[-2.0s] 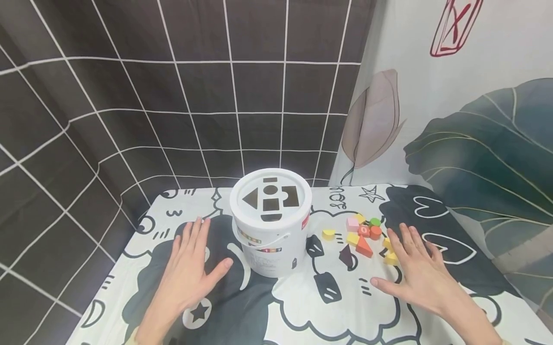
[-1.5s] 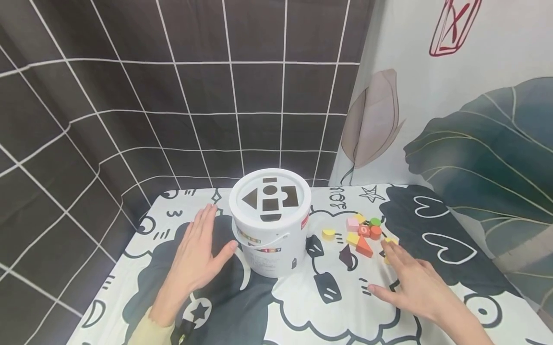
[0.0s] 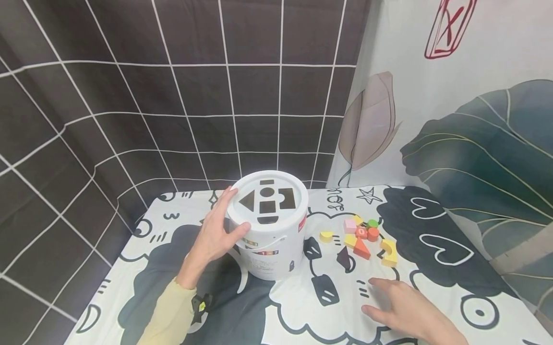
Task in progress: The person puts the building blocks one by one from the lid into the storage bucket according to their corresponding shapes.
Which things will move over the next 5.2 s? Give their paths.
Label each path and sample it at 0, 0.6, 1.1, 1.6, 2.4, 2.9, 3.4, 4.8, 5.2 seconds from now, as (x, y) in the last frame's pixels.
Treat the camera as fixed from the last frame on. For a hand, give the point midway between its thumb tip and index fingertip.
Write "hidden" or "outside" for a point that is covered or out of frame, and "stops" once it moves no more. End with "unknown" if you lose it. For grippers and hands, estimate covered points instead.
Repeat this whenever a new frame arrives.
right hand: (369, 301) (370, 303) (371, 304) (372, 301) (400, 261) (400, 255) stops

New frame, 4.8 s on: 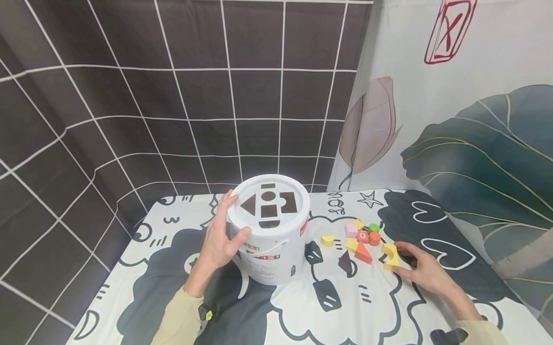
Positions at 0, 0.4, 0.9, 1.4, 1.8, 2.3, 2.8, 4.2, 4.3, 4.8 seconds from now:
yellow arch block: (391, 256) (392, 256) (392, 253) (384, 242) (376, 234) (362, 224) (355, 219) (323, 199) (320, 197) (305, 194)
right hand: (398, 258) (398, 259) (398, 255) (392, 245) (385, 235) (370, 225) (362, 220) (331, 200) (327, 198) (311, 194)

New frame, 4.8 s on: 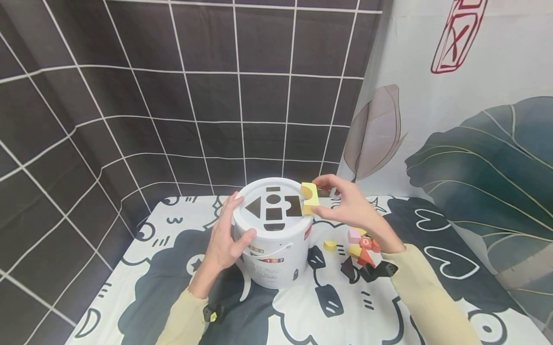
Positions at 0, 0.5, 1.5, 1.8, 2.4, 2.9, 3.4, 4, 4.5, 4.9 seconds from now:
yellow arch block: (310, 197) (299, 198) (293, 201) hidden hidden hidden hidden hidden hidden hidden
right hand: (317, 198) (306, 198) (300, 201) (304, 199) (351, 201) (370, 213) (382, 223) (387, 231) (389, 238) (389, 241)

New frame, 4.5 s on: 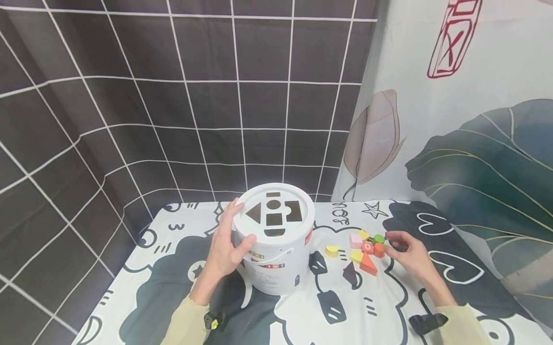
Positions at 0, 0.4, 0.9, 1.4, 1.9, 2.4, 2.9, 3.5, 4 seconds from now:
orange cylinder block: (379, 249) (379, 249) (379, 249) (380, 249) (380, 249) (380, 250) (382, 249) (380, 243) (376, 235)

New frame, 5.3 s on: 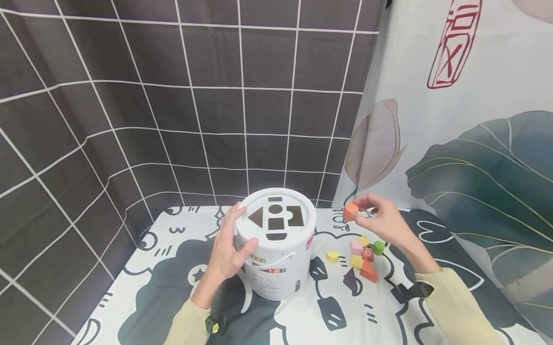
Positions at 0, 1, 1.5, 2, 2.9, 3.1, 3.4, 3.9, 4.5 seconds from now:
orange cylinder block: (350, 211) (320, 200) (303, 199) (287, 200) (279, 201) (278, 201) (277, 202) stops
right hand: (359, 212) (327, 201) (309, 200) (293, 200) (284, 200) (284, 200) (282, 201) stops

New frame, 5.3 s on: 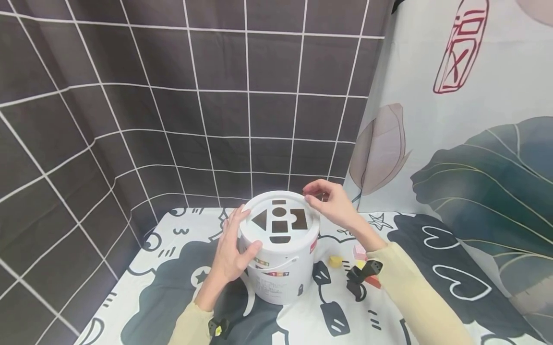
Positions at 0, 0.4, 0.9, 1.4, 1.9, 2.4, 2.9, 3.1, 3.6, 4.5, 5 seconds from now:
right hand: (309, 196) (329, 200) (341, 208) (350, 216) (360, 224) (369, 233) (377, 240) (378, 242) (383, 244) (389, 248) (392, 252)

